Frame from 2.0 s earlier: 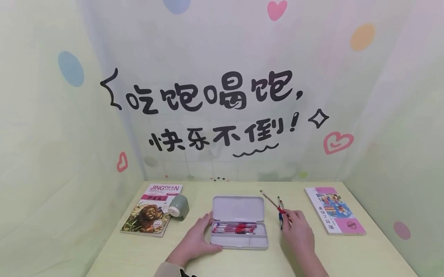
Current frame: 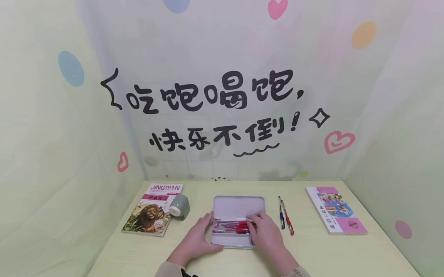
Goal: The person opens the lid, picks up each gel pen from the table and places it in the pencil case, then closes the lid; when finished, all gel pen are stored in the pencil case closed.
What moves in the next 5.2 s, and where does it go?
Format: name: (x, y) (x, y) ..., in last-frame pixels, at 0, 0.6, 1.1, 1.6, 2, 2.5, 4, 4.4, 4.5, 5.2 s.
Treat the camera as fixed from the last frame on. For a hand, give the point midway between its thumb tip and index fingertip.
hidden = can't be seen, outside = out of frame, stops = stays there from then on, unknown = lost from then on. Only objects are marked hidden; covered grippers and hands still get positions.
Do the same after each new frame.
red gel pen: (287, 218) (287, 218) (287, 217) (288, 216) (289, 216) (283, 206) (232, 225) (232, 226) (232, 227) hidden
right hand: (248, 223) (283, 215) (293, 223) (294, 227) (295, 228) (292, 218) (245, 230) (245, 230) (244, 229) (279, 212)

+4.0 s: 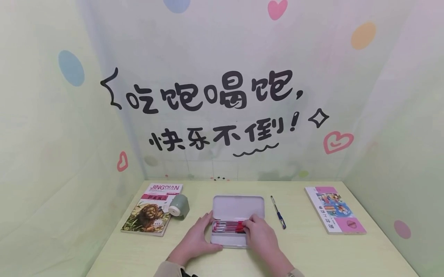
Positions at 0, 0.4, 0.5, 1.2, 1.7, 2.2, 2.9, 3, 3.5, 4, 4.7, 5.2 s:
blue gel pen: (278, 212) (278, 212) (278, 212) (278, 212) (278, 212) (277, 212) (280, 211) (280, 208) (256, 213) (235, 225) (234, 231) (233, 232)
right hand: (245, 230) (244, 230) (244, 229) (279, 212) (284, 217) (285, 222) (287, 221) (287, 218) (262, 216) (247, 230) (245, 234) (251, 209)

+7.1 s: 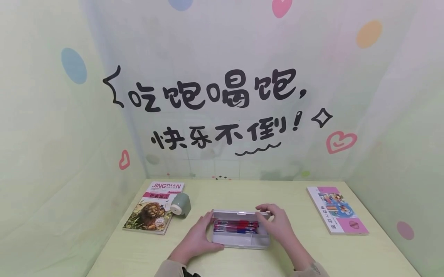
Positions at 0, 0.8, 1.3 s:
right hand: (258, 213) (257, 235) (257, 245)

